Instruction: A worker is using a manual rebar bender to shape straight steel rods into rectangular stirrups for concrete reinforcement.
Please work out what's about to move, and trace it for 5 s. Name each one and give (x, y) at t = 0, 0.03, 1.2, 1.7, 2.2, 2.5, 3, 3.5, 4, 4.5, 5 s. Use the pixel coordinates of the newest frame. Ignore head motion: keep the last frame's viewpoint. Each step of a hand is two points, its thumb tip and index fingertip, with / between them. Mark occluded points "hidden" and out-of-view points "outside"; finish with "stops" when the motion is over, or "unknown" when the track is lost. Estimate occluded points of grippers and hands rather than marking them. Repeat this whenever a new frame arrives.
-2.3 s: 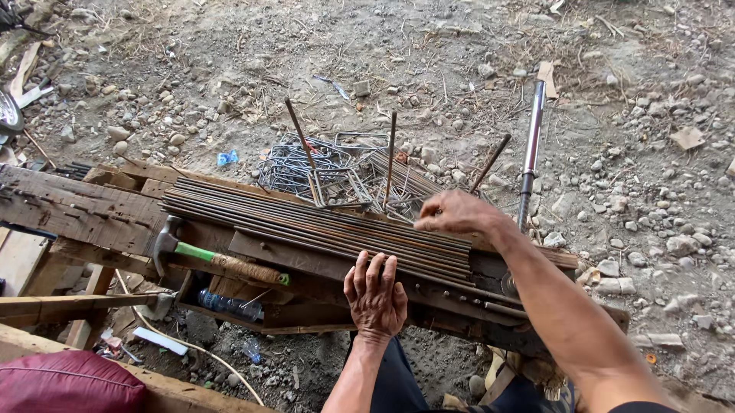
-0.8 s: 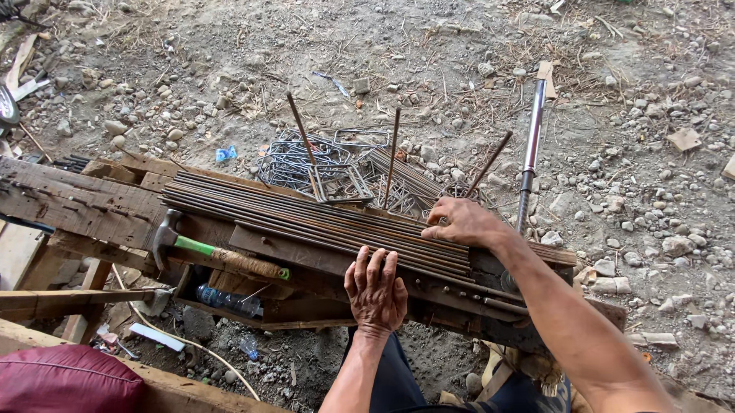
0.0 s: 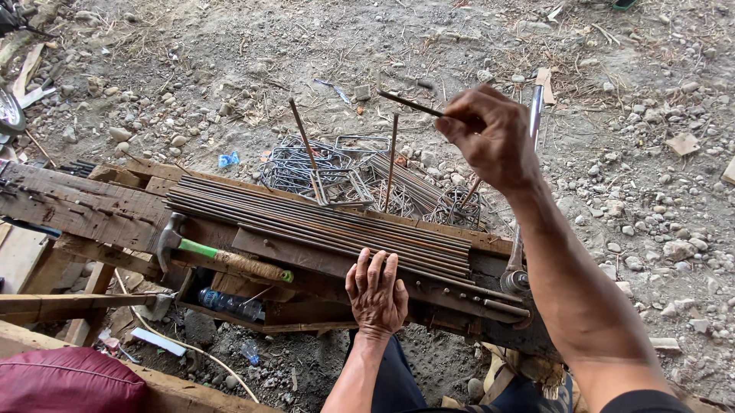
rectangular steel stirrup: hidden hidden (334, 191) (403, 136) hidden hidden hidden hidden hidden hidden hidden
rectangular steel stirrup: hidden hidden hidden hidden (337, 189) (334, 188) (360, 115) (371, 171) hidden hidden hidden
rectangular steel stirrup: hidden hidden hidden hidden hidden hidden hidden hidden (337, 196) (381, 122) hidden
right hand: (439, 126)/(445, 123) (435, 125)/(440, 122) (343, 194)/(346, 195) (408, 134)/(414, 141) (353, 210)/(356, 207) (341, 201)/(345, 201) (408, 117)/(404, 120) (399, 179)/(401, 168) (347, 202)/(349, 196) (429, 124)/(426, 124) (445, 142)/(462, 139)

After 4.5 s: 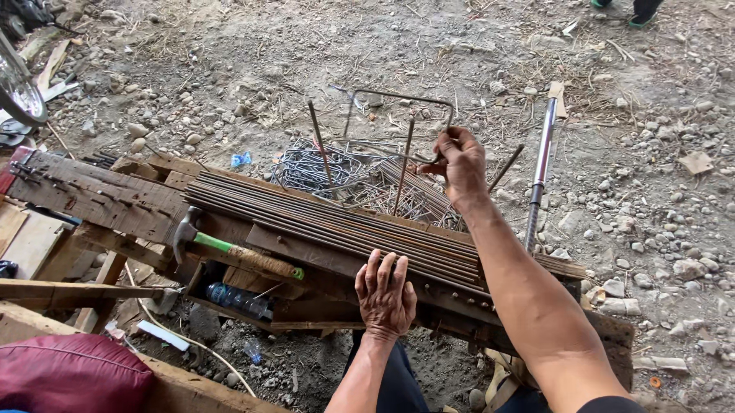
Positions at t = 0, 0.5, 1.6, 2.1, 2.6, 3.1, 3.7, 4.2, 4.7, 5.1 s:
thin steel rod: hidden hidden hidden hidden hidden (342, 207) (361, 239) (383, 256) (388, 262) (383, 258)
left hand: (408, 284)/(407, 258) (408, 284)/(407, 257) (410, 284)/(406, 258) (410, 284)/(406, 260) (399, 252)/(395, 240) (381, 217)/(384, 210) (426, 252)/(430, 252) (438, 278)/(444, 280) (412, 271)/(411, 262) (415, 273)/(413, 264)
right hand: (445, 132)/(441, 132) (459, 150)/(476, 148) (437, 94)/(433, 90) (453, 183)/(446, 179) (638, 318)/(630, 304) outside/(653, 398) (601, 338)/(599, 323) (550, 312)/(549, 308) (558, 307)/(552, 306) (547, 307)/(548, 305)

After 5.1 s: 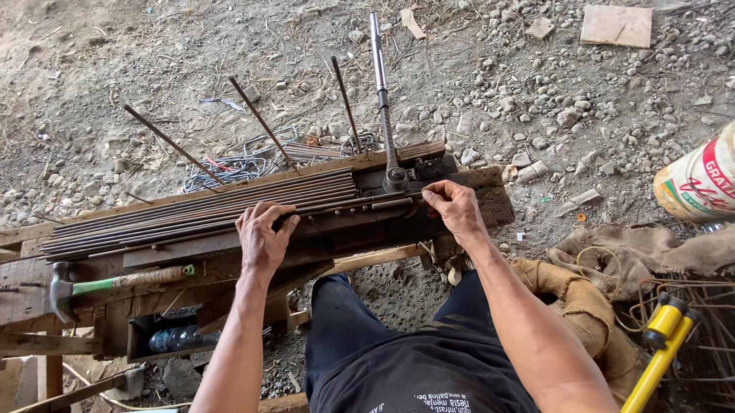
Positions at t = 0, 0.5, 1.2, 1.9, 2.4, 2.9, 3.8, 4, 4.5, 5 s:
thin steel rod: (262, 219) (257, 221) (252, 222) (272, 220) (268, 223) (263, 225) (248, 225) stops
long metal rebar bender lever: (382, 96) (382, 96) (382, 96) (418, 96) (516, 127) (535, 139) (568, 265) (572, 241) (565, 229) (559, 195)
left hand: (299, 218)/(295, 212) (299, 219)/(294, 212) (299, 220)/(296, 213) (299, 224)/(298, 216) (299, 224)/(297, 216) (297, 224)/(295, 218) (295, 216)/(292, 211) (296, 216)/(292, 212) (291, 216)/(288, 225) (289, 219)/(294, 210)
right hand: (424, 191)/(426, 190) (425, 192)/(425, 189) (431, 175)/(427, 178) (402, 138)/(411, 137) (515, 122)/(518, 123) (546, 142)/(546, 142) (555, 277)/(578, 279) (558, 255)/(576, 237) (551, 245)/(569, 222) (542, 211)/(561, 179)

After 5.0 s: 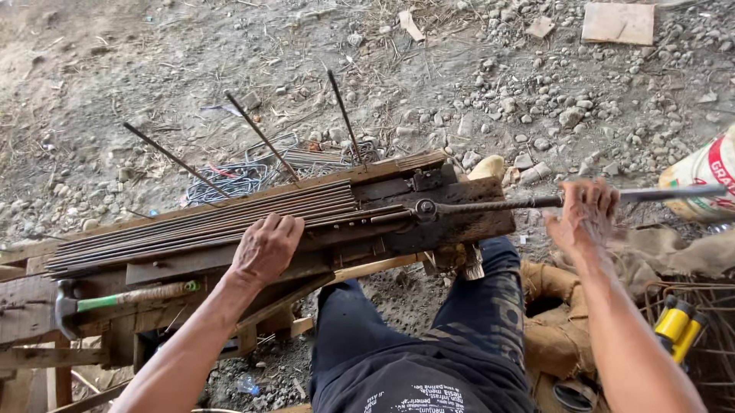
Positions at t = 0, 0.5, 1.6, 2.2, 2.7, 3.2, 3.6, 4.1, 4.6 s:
thin steel rod: (255, 237) (399, 130) (504, 218) (466, 195) (464, 197) (473, 195) (473, 197) (467, 199) (461, 202)
long metal rebar bender lever: (563, 201) (380, 110) stops
left hand: (291, 229)/(296, 221) (373, 166)/(390, 147) (262, 252)/(262, 238) (308, 240)/(309, 228) (317, 246)/(311, 228) (317, 247)/(310, 229) stops
right hand: (545, 217)/(564, 184) (415, 231)/(401, 203) (507, 224)/(507, 220) (474, 196)/(474, 197) (471, 195)/(474, 193) (472, 194)/(473, 193) (471, 194)/(474, 192) (440, 173)/(442, 169) (397, 132)/(388, 122)

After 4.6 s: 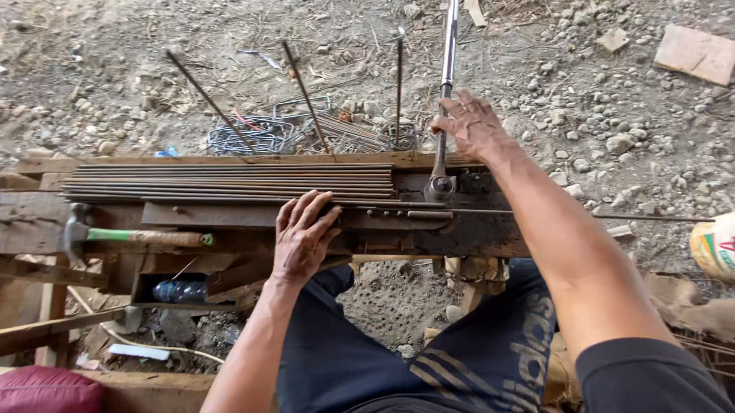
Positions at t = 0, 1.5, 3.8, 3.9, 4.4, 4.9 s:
thin steel rod: (511, 212) (518, 212) (447, 337) (441, 339) (462, 325) (471, 355)
long metal rebar bender lever: (447, 91) (565, 143) (619, 301) (614, 312) (618, 275) (621, 261)
left hand: (342, 230)/(340, 209) (343, 226)/(338, 204) outside outside outside outside
right hand: (451, 120)/(443, 108) (571, 152)/(557, 137) (583, 296)/(616, 312) (581, 306)/(610, 322) (585, 272)/(618, 288) (594, 260)/(623, 270)

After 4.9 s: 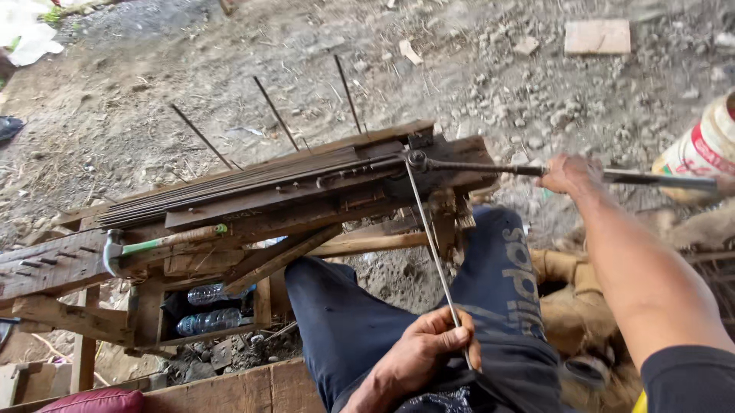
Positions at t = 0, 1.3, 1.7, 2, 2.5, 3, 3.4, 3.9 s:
thin steel rod: (425, 224) (422, 196) (358, 136) (324, 105) (341, 139) (340, 132) (395, 139) (426, 155)
long metal rebar bender lever: (551, 172) (551, 178) (548, 146) (374, 67) stops
left hand: (466, 332)/(470, 334) (445, 246)/(452, 240) unknown
right hand: (533, 180)/(557, 181) (529, 184)/(549, 184) (488, 158)/(479, 139) (399, 186)/(380, 186) (416, 223)/(404, 209) (425, 226)/(412, 216) (484, 166)/(476, 169) (479, 159)/(478, 163)

